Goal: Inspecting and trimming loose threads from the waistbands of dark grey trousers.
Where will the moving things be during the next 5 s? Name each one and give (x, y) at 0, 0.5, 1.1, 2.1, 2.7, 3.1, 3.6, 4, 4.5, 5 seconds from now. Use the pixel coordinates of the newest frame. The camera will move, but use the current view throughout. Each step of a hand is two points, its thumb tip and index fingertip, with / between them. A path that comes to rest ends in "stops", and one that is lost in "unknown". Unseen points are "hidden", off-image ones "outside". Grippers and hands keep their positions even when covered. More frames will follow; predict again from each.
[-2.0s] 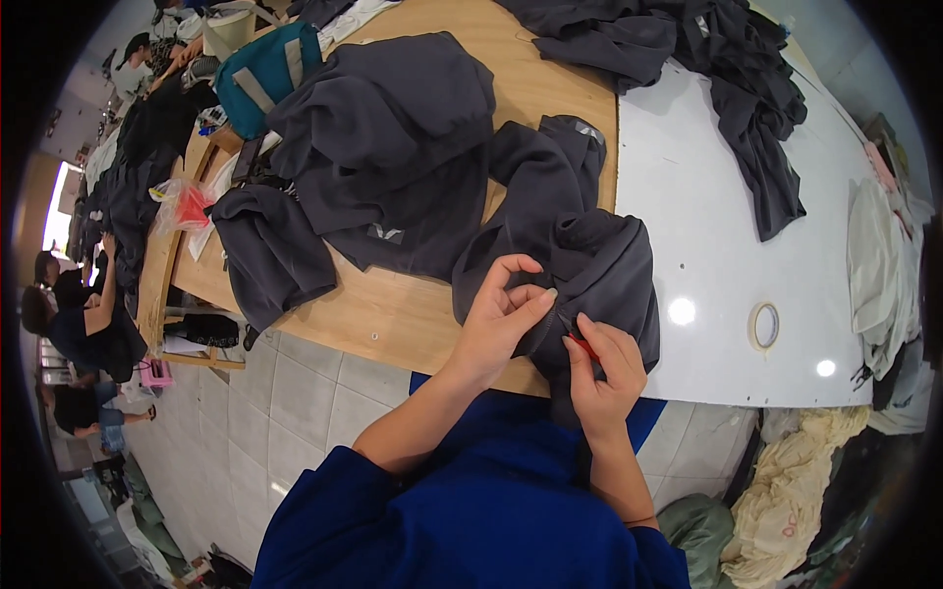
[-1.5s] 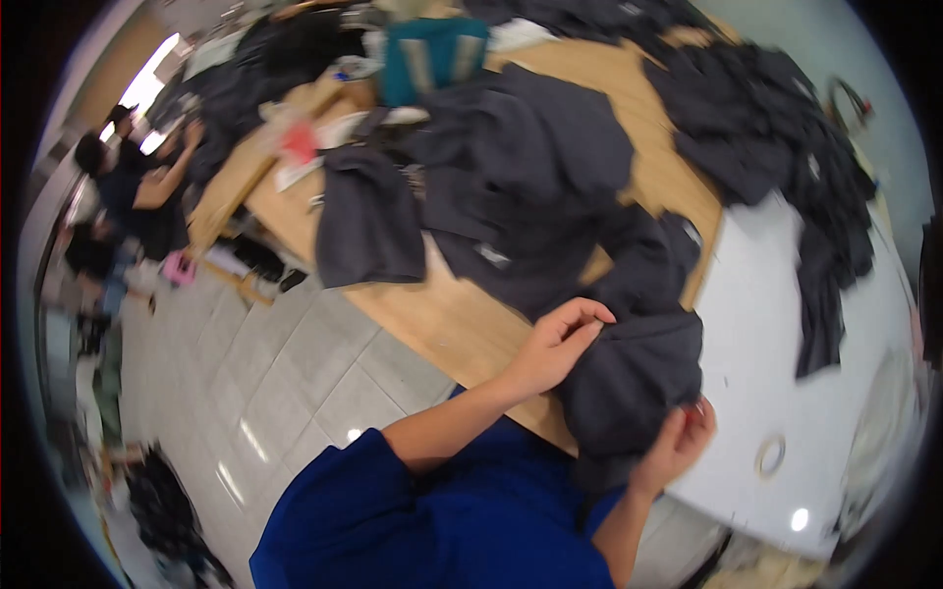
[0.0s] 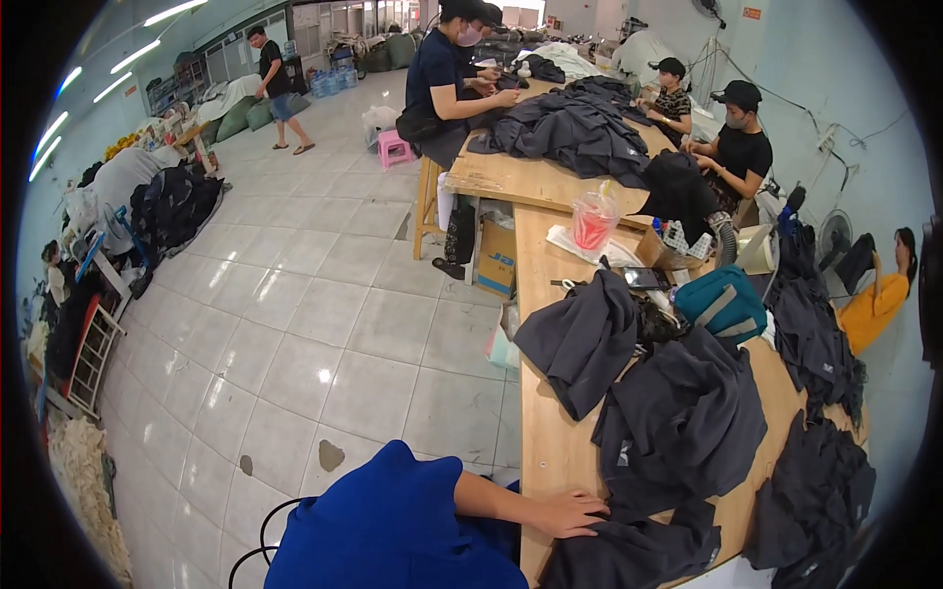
dark grey trousers: (637, 551) (637, 551) (623, 573) (613, 583) (611, 585) (629, 581) (629, 588) outside (634, 583) (627, 584)
left hand: (590, 534)/(600, 522) (611, 524)/(628, 511) (610, 522)/(623, 509) (603, 481)/(610, 493) (520, 580)/(518, 572) (581, 563)/(587, 569) outside outside outside (559, 563)/outside

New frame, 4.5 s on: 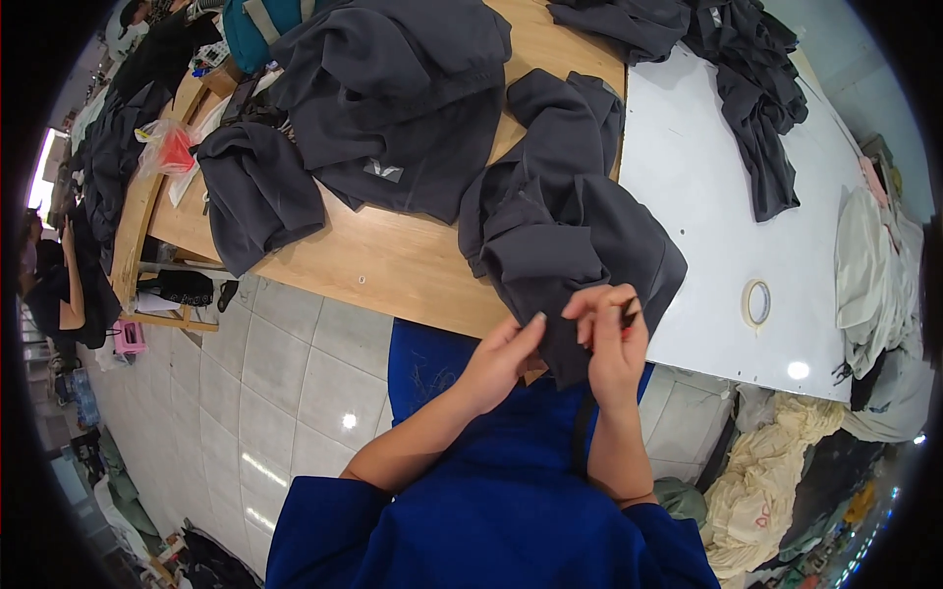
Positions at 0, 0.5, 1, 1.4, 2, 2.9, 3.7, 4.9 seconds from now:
red thread snips: (628, 314) (621, 347) (616, 350) (673, 357) (596, 438) (617, 371) (627, 379) (632, 366)
left hand: (533, 323)/(554, 317) (494, 306)/(541, 313) (474, 290)/(504, 265) (521, 305)/(501, 261) (548, 332)/(510, 266) (558, 339)/(506, 271) (563, 345)/(518, 280) (559, 330)/(572, 306)
right hand: (602, 305)/(592, 314) (592, 323)/(592, 317) (637, 303)/(620, 289) (655, 324)/(650, 298) (554, 389)/(563, 374) (589, 363)/(614, 345) (595, 369)/(623, 352) (606, 364)/(635, 339)

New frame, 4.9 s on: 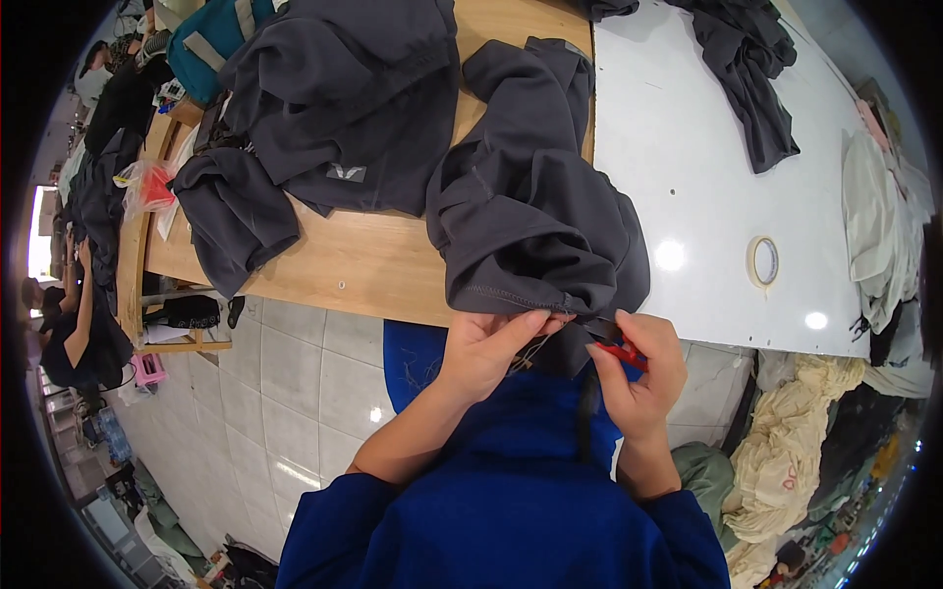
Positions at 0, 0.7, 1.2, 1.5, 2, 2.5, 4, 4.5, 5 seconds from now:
red thread snips: (620, 350) (595, 351) (602, 354) (613, 359) (617, 360) (604, 356) (608, 357) (613, 354) (595, 399)
left hand: (533, 318)/(547, 290) (542, 338)/(551, 306) (548, 342)/(552, 312) (547, 337)/(553, 309) (527, 309)/(541, 295) (532, 316)/(550, 303) (554, 341)/(556, 314) (559, 347)/(559, 317) (494, 305)/(539, 292)
right hand: (593, 348)/(619, 321) (577, 350)/(598, 319) (583, 352)/(602, 323) (583, 357)/(610, 329) (582, 358)/(610, 325) (578, 350)/(602, 317) (588, 352)/(609, 327) (591, 351)/(611, 327) (539, 390)/(573, 360)

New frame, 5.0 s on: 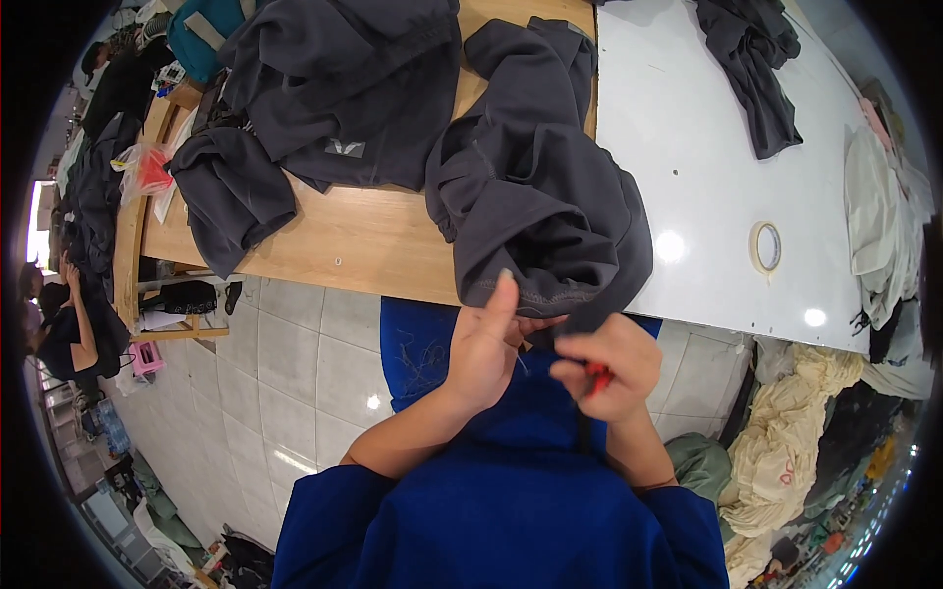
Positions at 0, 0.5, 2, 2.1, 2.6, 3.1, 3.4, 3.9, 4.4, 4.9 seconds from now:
red thread snips: (598, 377) (593, 309) (585, 330) (583, 334) (583, 329) (587, 328) (591, 331) (583, 333) (614, 330) (610, 324)
left hand: (494, 278)/(540, 266) (400, 246)/(477, 236) (501, 269)/(514, 267) (501, 271)/(514, 269) (507, 269)/(521, 275) (516, 274)/(526, 273) (522, 283)/(529, 275) (512, 281)/(525, 275) (536, 303)/(550, 294) (499, 268)/(520, 260)
right hand: (540, 368)/(575, 337) (552, 297)/(571, 292) (557, 330)/(581, 295) (553, 334)/(577, 301) (551, 322)/(577, 306) (556, 324)/(580, 307) (558, 323)/(581, 304) (556, 321)/(579, 305) (570, 314)/(585, 298) (595, 335)/(583, 298)

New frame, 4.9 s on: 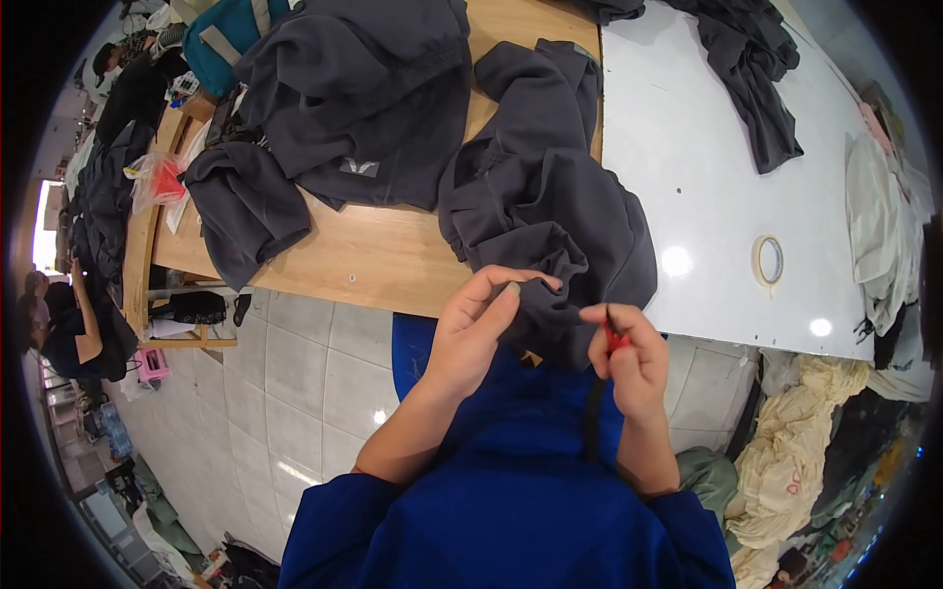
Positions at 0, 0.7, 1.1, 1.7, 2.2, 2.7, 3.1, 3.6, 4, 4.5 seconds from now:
dark grey trousers: (547, 196) (540, 224) (537, 222) (514, 201) (505, 200) (502, 196) (510, 195) (495, 201) (492, 209) (495, 212)
red thread snips: (614, 337) (642, 285) (656, 267) (616, 270) (576, 273) (571, 268) (602, 262) (509, 289) (611, 316) (557, 327)
left hand: (508, 286)/(529, 278) (490, 249)/(456, 211) (461, 242)/(459, 248) (371, 202)/(377, 191) (468, 238)/(442, 242) (411, 236)/(420, 249) (479, 250)/(444, 227) (483, 281)/(459, 267) (421, 244)/(401, 223) (412, 294)/(411, 291)
right hand: (600, 348)/(588, 314) (615, 272)/(635, 266) (630, 261)/(646, 262) (596, 329)/(588, 316) (553, 257)/(561, 238) (545, 258)/(553, 260) (571, 259)/(592, 215) (477, 286)/(477, 257) (578, 295)/(566, 322) (563, 320)/(556, 278)

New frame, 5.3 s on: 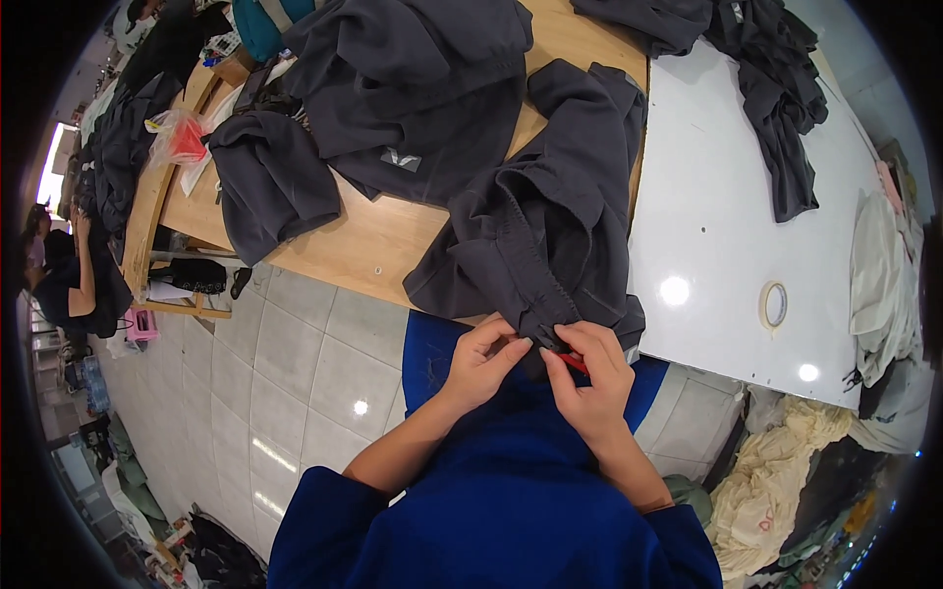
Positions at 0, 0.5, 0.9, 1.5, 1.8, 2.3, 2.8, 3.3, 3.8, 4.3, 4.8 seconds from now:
red thread snips: (570, 359) (587, 353) (603, 324) (599, 270) (637, 289) (644, 241) (642, 251) (631, 296) (613, 356) (621, 346) (619, 342)
left hand: (526, 346)/(531, 336) (518, 344)/(524, 337) (482, 275)/(471, 271) (441, 251)/(457, 237) (404, 248)/(440, 228) (374, 249)/(423, 225) (435, 266)/(457, 219) (480, 279)/(476, 227) (514, 310)/(487, 239) (532, 312)/(502, 234) (538, 319)/(501, 237)
right hand: (552, 353)/(564, 331) (568, 345)/(578, 328) (581, 316)/(594, 292) (578, 259)/(583, 251) (643, 256)/(623, 246) (652, 261)/(633, 248) (650, 261)/(615, 242) (646, 277)/(642, 255) (573, 318)/(587, 312) (591, 343)/(614, 305) (599, 330)/(619, 300)

